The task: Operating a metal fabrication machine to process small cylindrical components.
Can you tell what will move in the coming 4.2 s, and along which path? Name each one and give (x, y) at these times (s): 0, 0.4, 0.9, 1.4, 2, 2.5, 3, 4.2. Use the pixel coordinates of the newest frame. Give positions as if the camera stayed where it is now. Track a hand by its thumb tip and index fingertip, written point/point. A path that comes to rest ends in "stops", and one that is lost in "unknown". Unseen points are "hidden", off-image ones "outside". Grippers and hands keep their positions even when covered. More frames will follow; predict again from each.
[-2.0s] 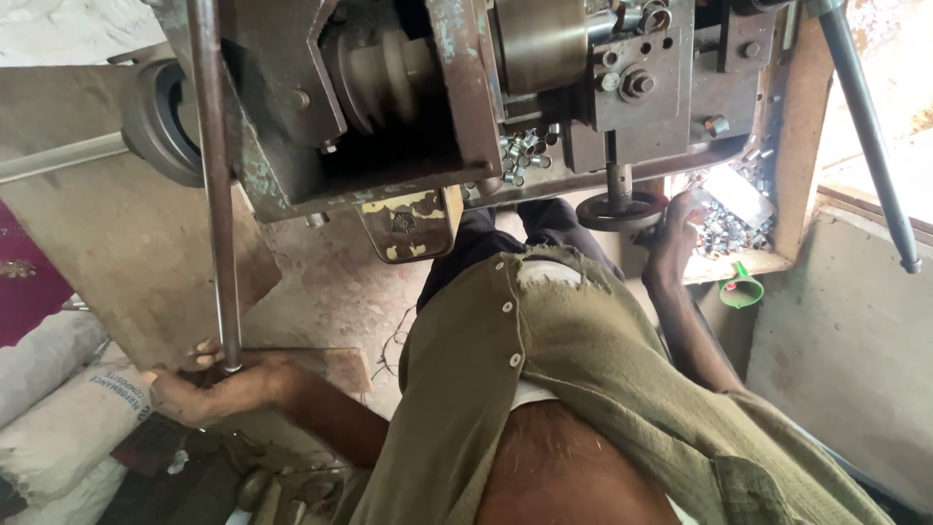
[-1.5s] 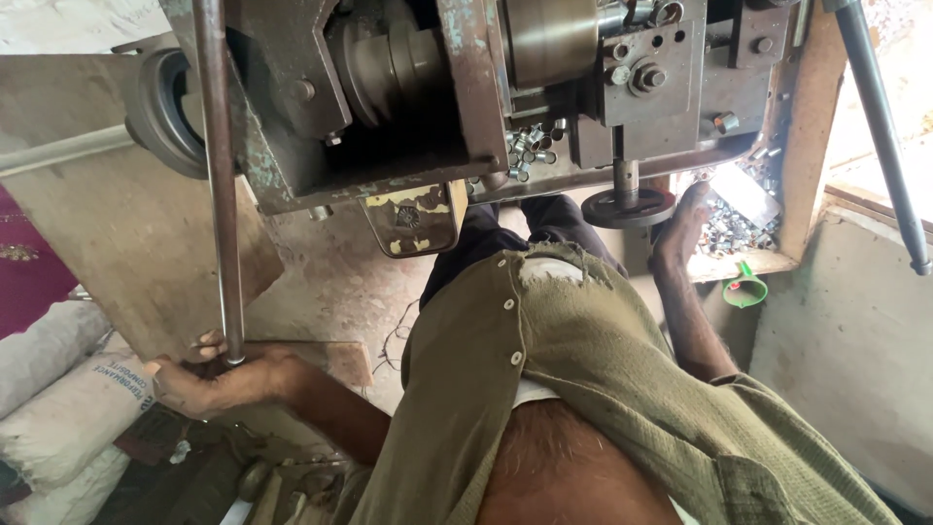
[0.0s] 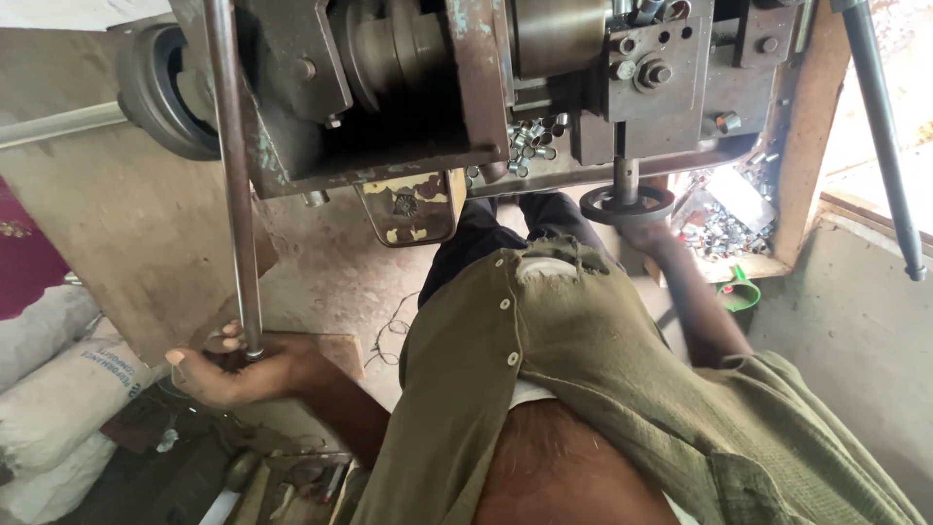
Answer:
left hand: (229, 329)/(184, 355) (216, 338)/(183, 362) (201, 332)/(163, 351) (201, 345)/(168, 361) (195, 342)/(162, 357) (198, 331)/(164, 354) (225, 335)/(189, 363) (214, 320)/(167, 357)
right hand: (611, 213)/(597, 213) (588, 209)/(588, 216) (590, 232)/(593, 219) (714, 198)/(676, 202) (709, 186)/(658, 192) (634, 224)/(625, 219) (616, 208)/(606, 202) (716, 189)/(656, 197)

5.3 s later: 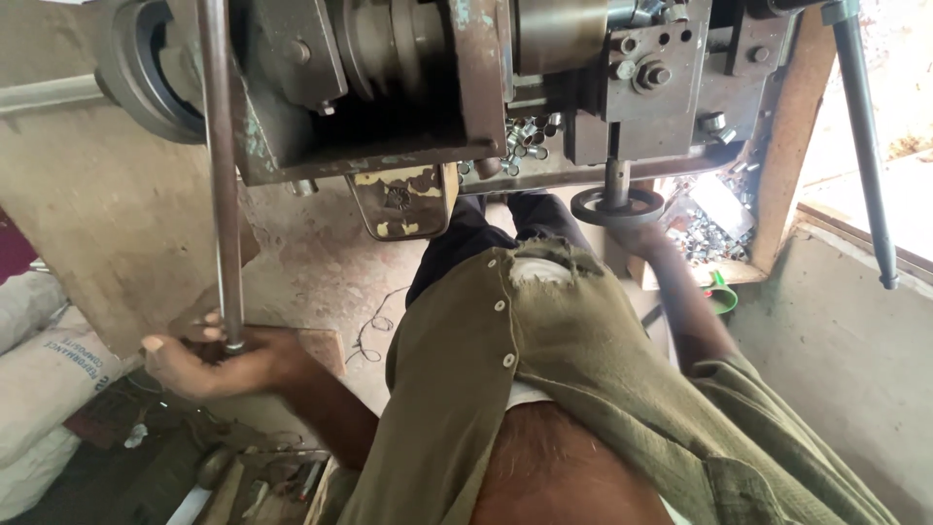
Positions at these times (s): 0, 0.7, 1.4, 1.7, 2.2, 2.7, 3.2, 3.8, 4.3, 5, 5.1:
left hand: (206, 321)/(167, 342) (183, 337)/(134, 333) (172, 327)/(128, 335) (181, 322)/(133, 339) (150, 348)/(129, 322) (182, 324)/(130, 339) (153, 353)/(134, 330) (136, 351)/(136, 323) (179, 318)/(139, 335) (192, 322)/(152, 340) (181, 314)/(137, 340)
right hand: (604, 214)/(594, 204) (590, 226)/(584, 222) (698, 189)/(641, 196) (680, 196)/(637, 207) (621, 246)/(605, 252) (577, 226)/(572, 223) (614, 218)/(593, 229) (699, 191)/(650, 197) (572, 218)/(575, 226) (597, 215)/(590, 211) (582, 224)/(578, 220)

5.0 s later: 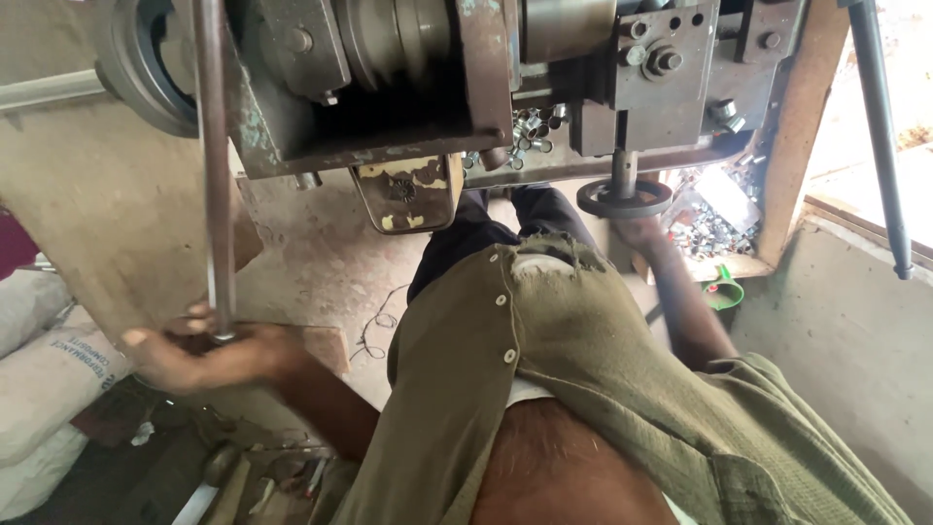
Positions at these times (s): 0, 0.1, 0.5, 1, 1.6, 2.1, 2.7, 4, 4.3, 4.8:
left hand: (188, 317)/(148, 336) (177, 310)/(133, 336) (136, 343)/(149, 326) (193, 334)/(135, 326) (189, 301)/(145, 328) (188, 313)/(143, 333) (176, 335)/(135, 331) (182, 319)/(137, 334) (173, 322)/(130, 338) (178, 337)/(139, 341)
right hand: (597, 210)/(590, 206) (582, 219)/(578, 215) (592, 215)/(586, 216) (702, 189)/(650, 197) (626, 202)/(612, 209) (581, 226)/(583, 220) (644, 229)/(628, 223) (587, 206)/(587, 217) (645, 220)/(634, 204) (591, 216)/(587, 208)

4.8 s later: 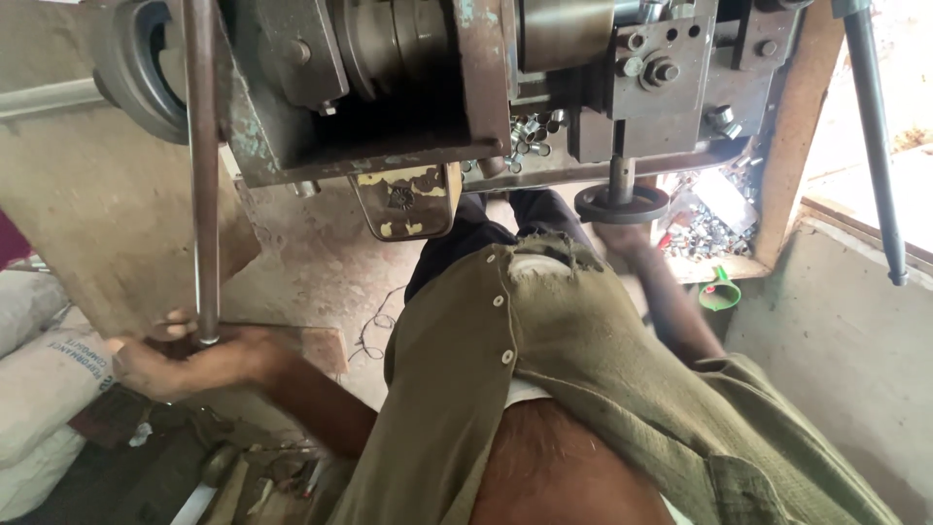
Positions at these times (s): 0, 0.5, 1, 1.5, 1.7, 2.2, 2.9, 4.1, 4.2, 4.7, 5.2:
long steel lever: (204, 171) (200, 164) (204, 166) (209, 168) (208, 166) (223, 169) (203, 172) (205, 174) (205, 176) (214, 174) (205, 169)
left hand: (174, 337)/(135, 340) (169, 328)/(126, 336) (174, 314)/(133, 336) (174, 312)/(132, 336) (174, 309)/(126, 331) (211, 314)/(169, 343) (177, 330)/(126, 338) (179, 314)/(132, 340) (175, 314)/(126, 338) (188, 315)/(147, 339) (143, 350)/(132, 319)
right hand: (592, 212)/(588, 204) (588, 219)/(585, 216) (701, 183)/(645, 196) (662, 192)/(638, 201) (570, 201)/(578, 217) (587, 192)/(581, 201) (588, 226)/(588, 216) (591, 207)/(590, 209) (638, 207)/(628, 197) (595, 205)/(591, 203) (597, 210)/(589, 205)

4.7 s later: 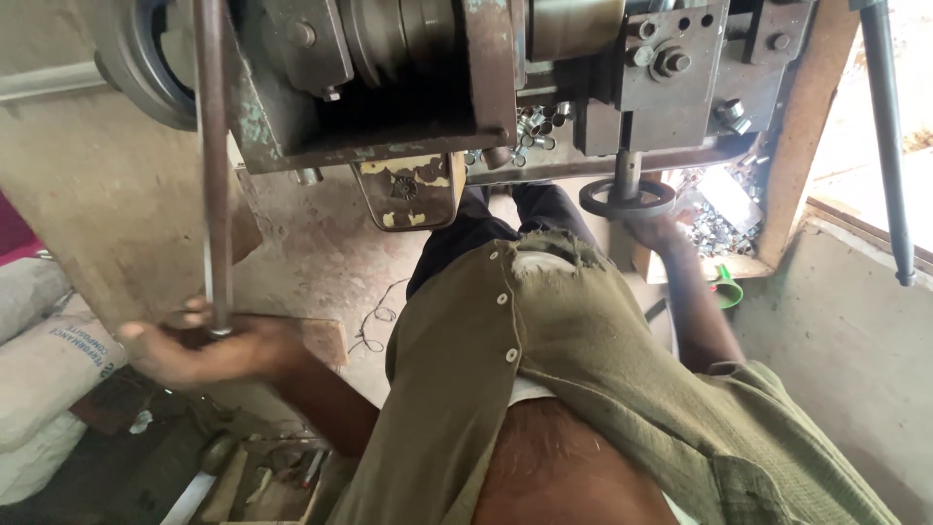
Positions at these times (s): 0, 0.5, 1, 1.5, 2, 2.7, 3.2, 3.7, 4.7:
left hand: (187, 308)/(147, 330) (142, 342)/(132, 310) (169, 308)/(130, 330) (176, 312)/(136, 335) (172, 311)/(130, 329) (175, 323)/(130, 322) (182, 305)/(128, 330) (178, 306)/(132, 330) (211, 306)/(171, 329)
right hand: (597, 205)/(592, 202) (599, 209)/(590, 204) (704, 188)/(648, 196) (707, 185)/(647, 191) (654, 222)/(637, 217) (639, 233)/(618, 233) (699, 194)/(653, 192) (707, 184)/(647, 192) (590, 206)/(579, 208)

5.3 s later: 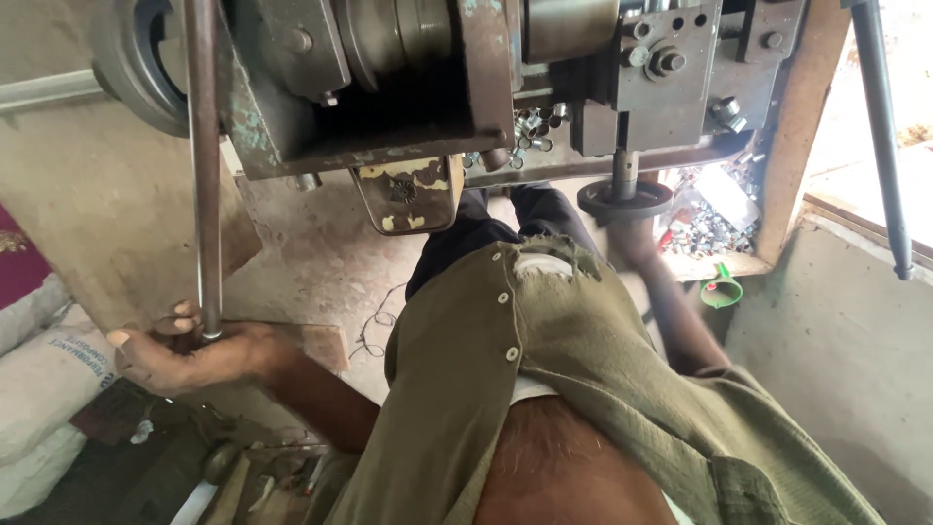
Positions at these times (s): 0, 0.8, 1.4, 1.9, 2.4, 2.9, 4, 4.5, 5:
long steel lever: (206, 168) (212, 172) (214, 170) (226, 167) (213, 164) stops
left hand: (152, 344)/(151, 318) (180, 313)/(136, 339) (185, 311)/(133, 332) (207, 313)/(168, 341) (183, 335)/(132, 328) (184, 313)/(140, 341) (183, 315)/(143, 328) (184, 306)/(132, 332) (180, 312)/(131, 342)
right hand: (610, 199)/(599, 196) (705, 182)/(645, 190) (633, 205)/(621, 204) (602, 208)/(592, 202) (612, 211)/(606, 209) (710, 186)/(649, 195) (613, 230)/(596, 234) (596, 216)/(589, 216) (642, 210)/(617, 218)

